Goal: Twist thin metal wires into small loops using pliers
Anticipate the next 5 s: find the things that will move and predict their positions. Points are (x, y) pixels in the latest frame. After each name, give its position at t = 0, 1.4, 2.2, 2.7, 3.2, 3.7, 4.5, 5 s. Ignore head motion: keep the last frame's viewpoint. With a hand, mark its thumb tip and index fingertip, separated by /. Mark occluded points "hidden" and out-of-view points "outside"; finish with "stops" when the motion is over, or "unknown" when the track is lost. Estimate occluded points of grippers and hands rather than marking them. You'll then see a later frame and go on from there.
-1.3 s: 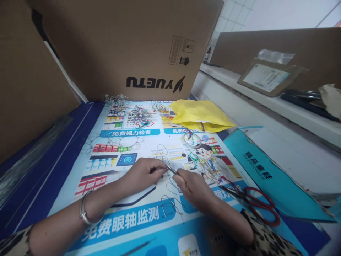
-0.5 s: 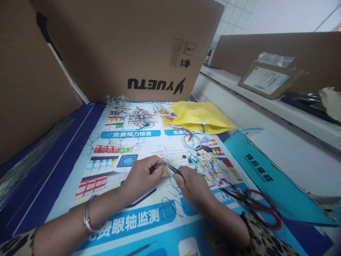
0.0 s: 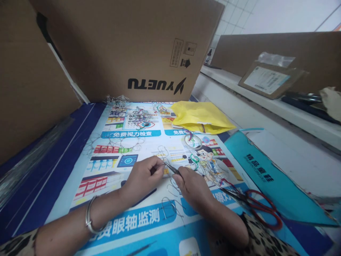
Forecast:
small dark needle-nose pliers: (175, 171) (173, 182) (180, 188) (181, 189) (189, 168) (189, 164) stops
thin bent metal wire piece: (164, 163) (159, 165) (161, 155) hidden hidden hidden hidden hidden
left hand: (160, 168)/(161, 173) (155, 165)/(156, 172) (156, 164)/(158, 162) (151, 173)/(159, 164) (161, 166)/(164, 165) (167, 158)/(168, 153) (169, 165)/(171, 162) (177, 187)/(175, 194)
right hand: (175, 174)/(178, 179) (172, 186)/(180, 186) (183, 190)/(191, 191) (184, 192)/(190, 191) (187, 170)/(195, 177) (187, 166)/(194, 175) stops

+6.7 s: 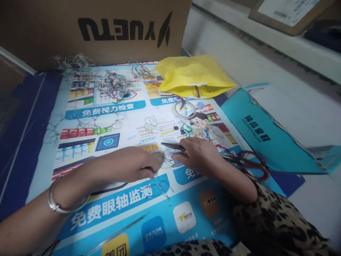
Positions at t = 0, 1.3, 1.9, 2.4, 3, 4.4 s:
thin bent metal wire piece: hidden hidden hidden hidden (174, 166) (159, 150)
right hand: (176, 155)/(183, 149) (179, 148)/(179, 149) (175, 153)/(173, 148) (174, 154)/(173, 149) (173, 155)/(173, 148) (174, 148)/(176, 153)

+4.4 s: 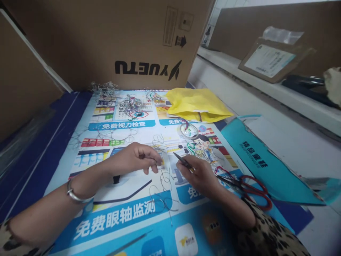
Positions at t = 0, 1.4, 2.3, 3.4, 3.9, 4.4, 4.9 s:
small dark needle-nose pliers: (184, 162) (182, 158) (171, 166) (171, 166) (172, 169) (174, 166) (175, 164)
thin bent metal wire piece: (167, 164) (167, 160) (164, 157) (164, 157) (163, 161) (164, 156) (163, 153)
left hand: (158, 164)/(162, 165) (160, 155)/(162, 158) (156, 161)/(162, 156) (158, 162)/(164, 157) (159, 163)/(164, 162) (159, 158)/(164, 160) (156, 156)/(156, 164)
right hand: (180, 165)/(181, 170) (178, 166)/(176, 175) (175, 170)/(173, 186) (172, 170)/(178, 183) (172, 174)/(181, 185) (174, 170)/(180, 184) (174, 169)/(180, 177)

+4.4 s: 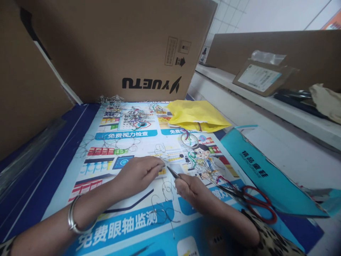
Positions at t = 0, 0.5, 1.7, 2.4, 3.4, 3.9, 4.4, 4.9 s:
small dark needle-nose pliers: (175, 175) (177, 172) (175, 175) (174, 177) (174, 150) (168, 146) (166, 142) (171, 151)
thin bent metal wire piece: (166, 164) (165, 162) (164, 166) (162, 169) (159, 165) stops
left hand: (161, 167)/(165, 169) (158, 164)/(158, 172) (159, 168)/(161, 174) (159, 168)/(161, 173) (156, 166)/(150, 176) stops
right hand: (175, 179)/(182, 193) (175, 177)/(181, 185) (173, 178)/(177, 183) (173, 181)/(178, 185) (174, 151)/(180, 151) (170, 149)/(175, 148) (168, 145)/(172, 143) (173, 153)/(177, 149)

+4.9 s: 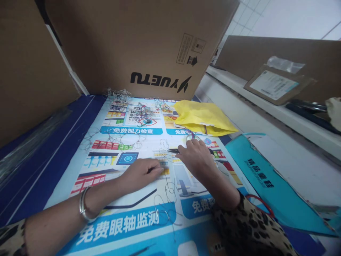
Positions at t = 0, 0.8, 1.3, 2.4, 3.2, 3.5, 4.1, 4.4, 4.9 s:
small dark needle-nose pliers: (176, 151) (175, 153) (175, 153) (180, 156) (179, 167) (178, 161) (186, 170) (187, 179) (187, 191)
thin bent metal wire piece: (164, 166) (164, 165) (164, 165) (167, 160) (166, 157) (166, 153) hidden hidden hidden
left hand: (162, 168)/(154, 178) (162, 169)/(154, 178) (162, 169)/(154, 178) (165, 163)/(163, 170) (163, 163)/(165, 160) (164, 157)/(164, 156) (162, 159)/(164, 158) (166, 178)/(168, 179) (166, 210)/(167, 209)
right hand: (178, 154)/(183, 151) (182, 152)/(182, 154) (179, 154)/(181, 155) (184, 157)/(187, 158) (190, 167)/(187, 169) (188, 161)/(185, 162) (193, 172)/(192, 171) (195, 182)/(193, 179) (195, 192)/(197, 194)

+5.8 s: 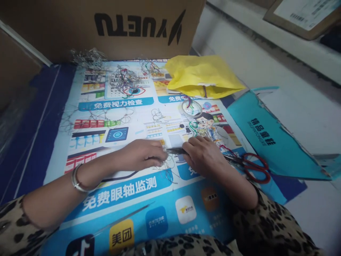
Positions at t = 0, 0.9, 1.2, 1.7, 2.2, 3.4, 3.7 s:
small dark needle-nose pliers: (178, 151) (176, 147) (176, 147) (177, 146) (177, 145) (176, 143) (176, 143)

